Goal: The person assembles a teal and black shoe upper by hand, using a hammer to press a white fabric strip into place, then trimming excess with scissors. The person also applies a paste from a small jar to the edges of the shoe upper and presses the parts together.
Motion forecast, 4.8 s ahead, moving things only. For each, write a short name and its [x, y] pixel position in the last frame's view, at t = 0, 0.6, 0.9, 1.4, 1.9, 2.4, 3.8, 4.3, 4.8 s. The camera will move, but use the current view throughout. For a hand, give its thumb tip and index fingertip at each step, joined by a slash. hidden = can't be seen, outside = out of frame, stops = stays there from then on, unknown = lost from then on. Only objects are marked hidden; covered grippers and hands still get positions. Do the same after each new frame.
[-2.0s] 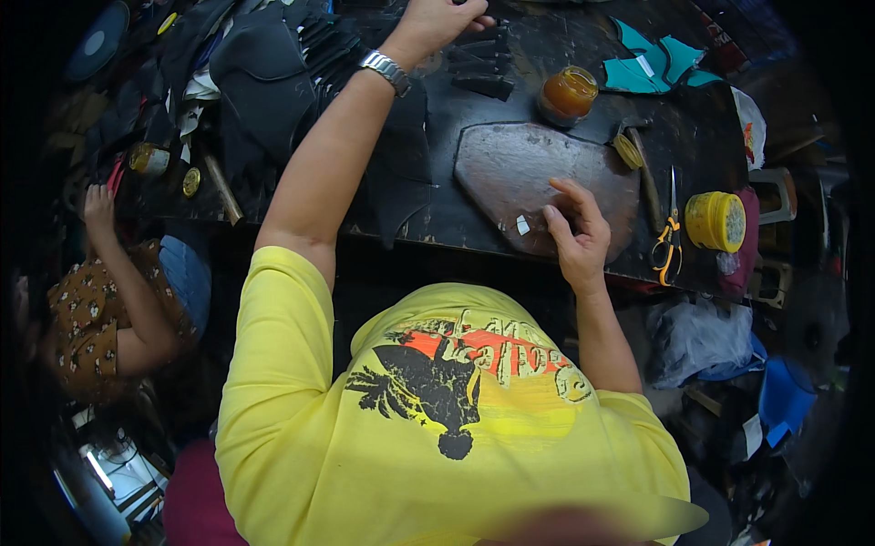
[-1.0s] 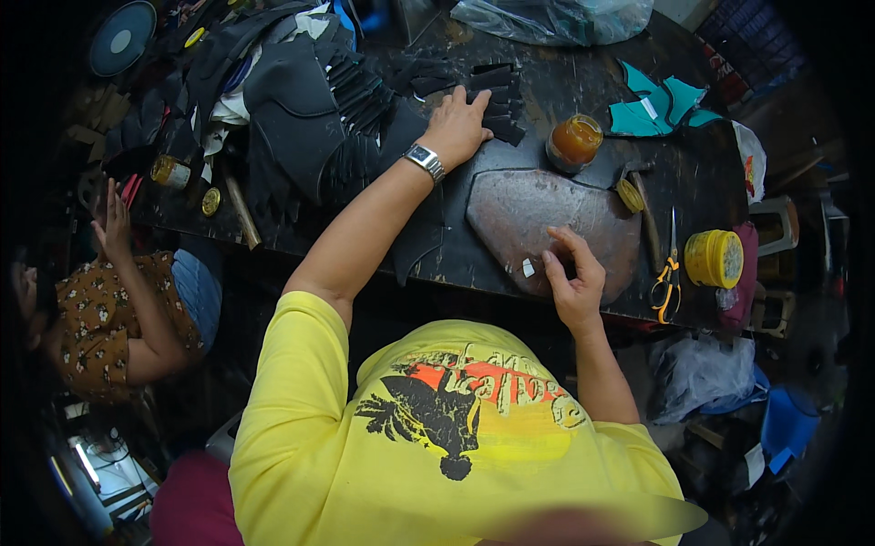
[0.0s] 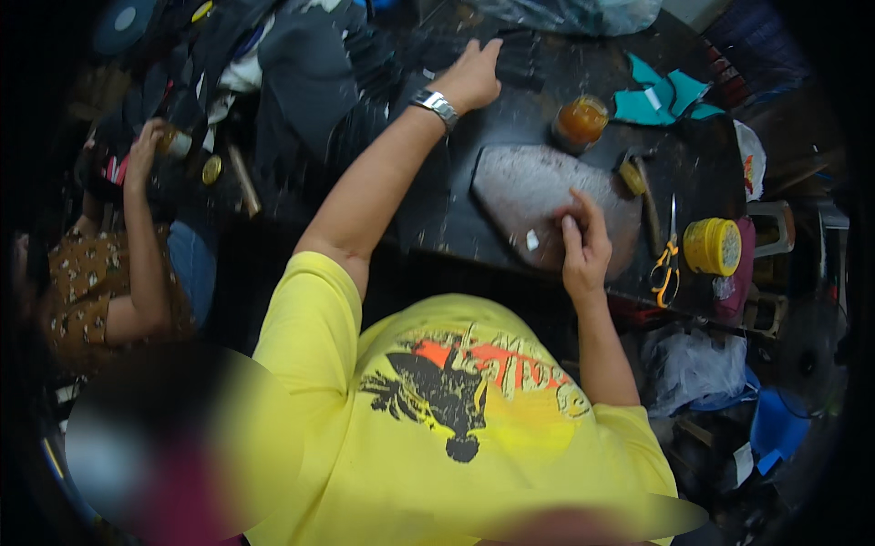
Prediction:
teal and black shoe upper: [416, 184] [416, 184] [432, 168] [472, 217] [485, 234] [486, 238] [494, 140] stops
left hand: [494, 79]/[497, 37] [460, 149]/[437, 96] [445, 121]/[448, 88] [456, 189]/[474, 134] [460, 219]/[487, 195] [460, 220]/[488, 193] [505, 167]/[482, 103] stops
right hand: [567, 221]/[572, 189] [572, 204]/[564, 184] [625, 116]/[615, 108] [621, 98]/[616, 91] [553, 181]/[537, 156] [546, 179]/[520, 158] [621, 136]/[610, 100] [561, 212]/[538, 190] [560, 227]/[531, 206]

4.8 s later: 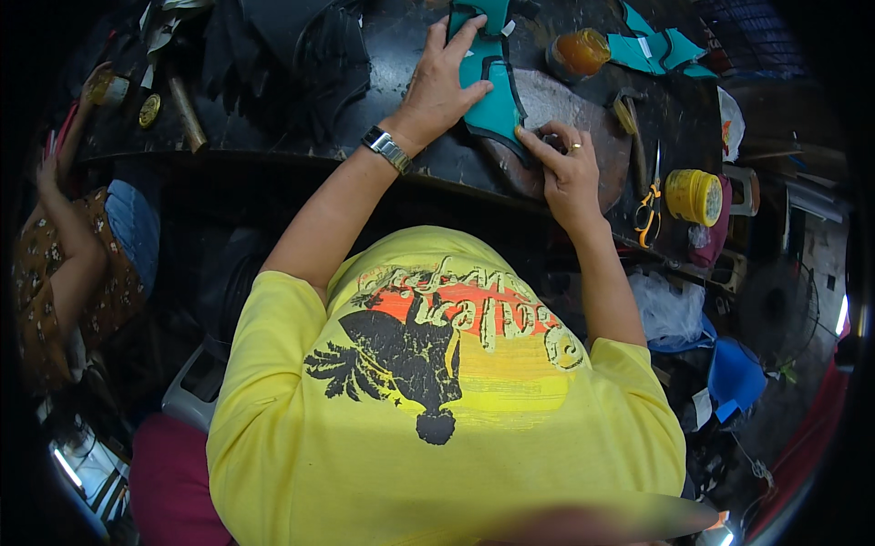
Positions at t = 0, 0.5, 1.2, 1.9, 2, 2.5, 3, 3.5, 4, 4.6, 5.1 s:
teal and black shoe upper: [488, 60] [491, 61] [493, 65] [495, 74] [506, 75] [504, 92] [401, 7] [576, 114] [680, 102] [672, 93] [676, 94]
left hand: [488, 84]/[484, 19] [486, 86]/[482, 18] [489, 87]/[485, 19] [499, 104]/[498, 33] [505, 117]/[511, 44] [504, 128]/[509, 54] [425, 27]/outside [543, 166]/[569, 100] [483, 129]/[497, 106] [490, 118]/[502, 101] unknown
right hand: [548, 157]/[520, 132] [549, 177]/[528, 156] [548, 171]/[537, 155] [576, 140]/[602, 101] [574, 105]/[611, 69] [557, 87]/[566, 51] [529, 188]/[519, 128] [589, 128]/[646, 80] [685, 119]/[703, 142] [683, 89]/[715, 100] [581, 105]/[612, 62]

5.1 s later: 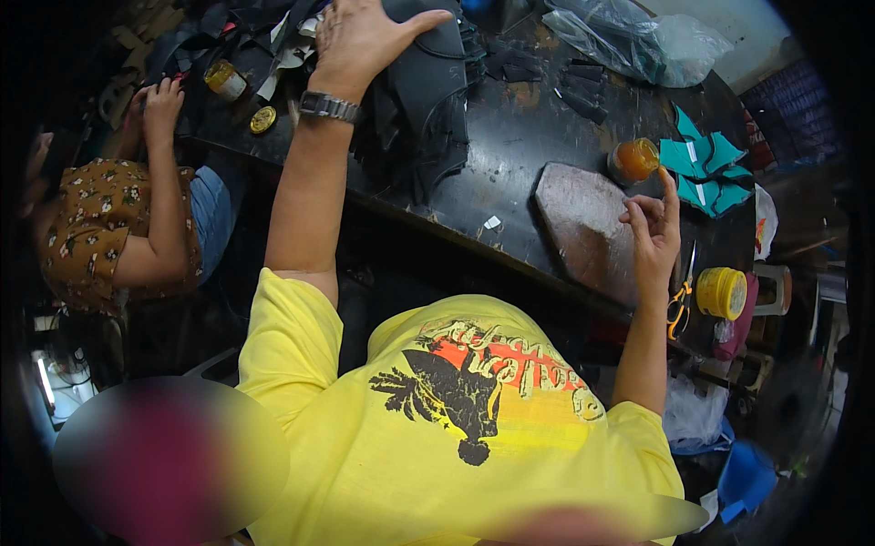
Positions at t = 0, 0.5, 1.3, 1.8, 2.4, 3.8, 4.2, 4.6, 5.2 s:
teal and black shoe upper: [421, 66] [419, 65] [514, 219] [518, 269] [521, 272] [526, 264] [553, 191] [556, 153] [557, 151]
left hand: [439, 22]/outside outside [475, 179]/[526, 188] [500, 257]/[521, 212] [515, 245]/[539, 208] [521, 246]/[545, 214] [546, 180]/[562, 163] [559, 187]/[566, 115] [556, 174]/[558, 104]
right hand: [630, 206]/[658, 169] [660, 152]/[656, 146] [648, 217]/[647, 187] [600, 213]/[608, 182] [644, 216]/[636, 190] [570, 232]/[572, 212] [665, 175]/[666, 154] [662, 175]/[662, 153] [592, 225]/[571, 200]

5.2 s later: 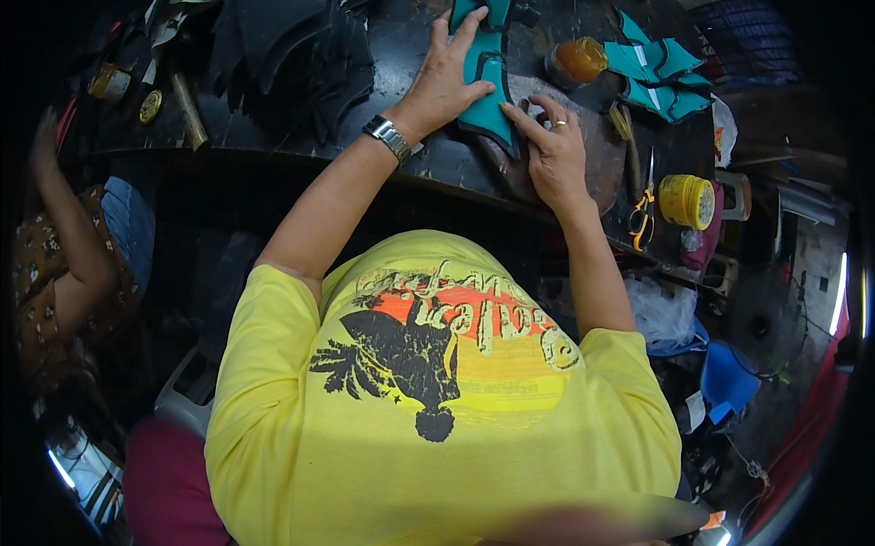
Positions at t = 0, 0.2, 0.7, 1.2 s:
teal and black shoe upper: [484, 57] [483, 58] [486, 56] [631, 123]
left hand: [485, 84]/[480, 7] [485, 84]/[482, 7] [492, 80]/[486, 5] [551, 164]/[590, 106]
right hand: [535, 136]/[506, 110] [539, 146]/[509, 119] [550, 170]/[557, 124] [650, 130]/[709, 111]

